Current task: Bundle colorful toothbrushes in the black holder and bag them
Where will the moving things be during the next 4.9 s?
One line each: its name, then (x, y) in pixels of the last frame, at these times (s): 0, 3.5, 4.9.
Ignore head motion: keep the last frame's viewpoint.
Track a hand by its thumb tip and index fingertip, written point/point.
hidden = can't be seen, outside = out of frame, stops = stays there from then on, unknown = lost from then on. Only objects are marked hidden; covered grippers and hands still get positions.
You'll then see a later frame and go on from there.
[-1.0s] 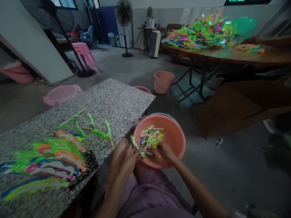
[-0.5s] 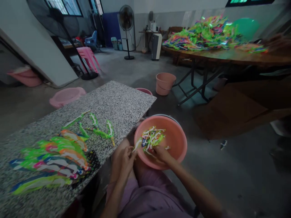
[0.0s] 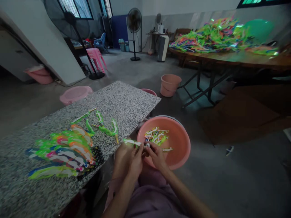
green and white toothbrush: (133, 142) (111, 119) (111, 119)
left hand: (141, 144)/(143, 144) (143, 150)/(141, 150) (142, 152)/(141, 153)
right hand: (148, 146)/(145, 145) (146, 154)/(148, 153) (146, 159)/(146, 155)

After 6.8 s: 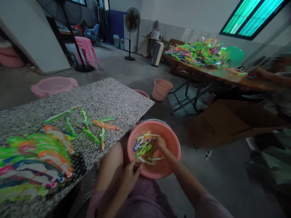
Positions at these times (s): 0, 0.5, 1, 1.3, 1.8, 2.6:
pink and white toothbrush: hidden (144, 141) (115, 161) (117, 160) (116, 160) (102, 143)
left hand: (143, 165)/(143, 164) (144, 157)/(145, 152) (131, 159)/(131, 160) (134, 159)/(132, 161) (134, 162)/(132, 164) (120, 145)/(117, 148)
right hand: (152, 133)/(154, 132) (155, 139)/(156, 141) (140, 163)/(138, 161) (139, 166)/(138, 162) (137, 168)/(136, 167) (140, 155)/(137, 146)

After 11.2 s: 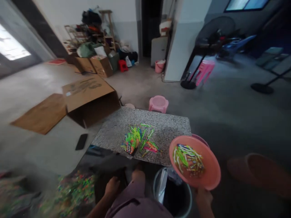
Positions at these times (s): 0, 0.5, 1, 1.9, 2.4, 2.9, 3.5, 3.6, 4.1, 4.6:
salmon plastic basin: hidden (184, 150) (180, 152) (173, 151) (156, 158) (139, 169) (138, 171) stops
orange and white toothbrush: (151, 147) (151, 147) (151, 147) (144, 139) (142, 131) stops
pink and white toothbrush: (151, 150) (151, 150) (151, 150) (151, 144) (149, 132) stops
bunch of green toothbrushes: (145, 137) (145, 137) (145, 137) (143, 134) (142, 129) stops
left hand: (122, 182)/(124, 180) (136, 158)/(140, 155) (136, 160)/(139, 153) (146, 151)/(148, 147) (145, 137)/(148, 135) (129, 162)/(129, 152) (134, 168)/(136, 171) (136, 169)/(136, 171) (139, 167)/(141, 168) (139, 168)/(141, 159)

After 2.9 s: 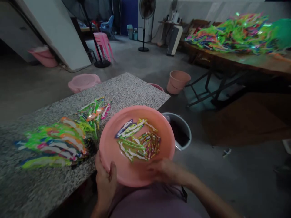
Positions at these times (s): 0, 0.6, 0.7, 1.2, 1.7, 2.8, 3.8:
salmon plastic basin: (137, 145) (139, 154) stops
lime and white toothbrush: hidden hidden hidden (142, 139) (135, 130) (127, 136) (127, 142)
left hand: (114, 162)/(99, 152) (132, 158)/(137, 157) (133, 156)/(136, 158) (134, 144)/(138, 142) (136, 139)/(125, 129) (140, 136)/(139, 136) (143, 146)/(143, 148)
right hand: (153, 177)/(149, 172) (148, 152)/(144, 152) (150, 151)/(147, 153) (146, 139)/(145, 141) (147, 134)/(147, 139) (152, 145)/(147, 138) (144, 153)/(141, 153)

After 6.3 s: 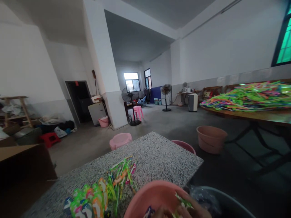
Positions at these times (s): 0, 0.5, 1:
green and white toothbrush: hidden (147, 191) (148, 201)

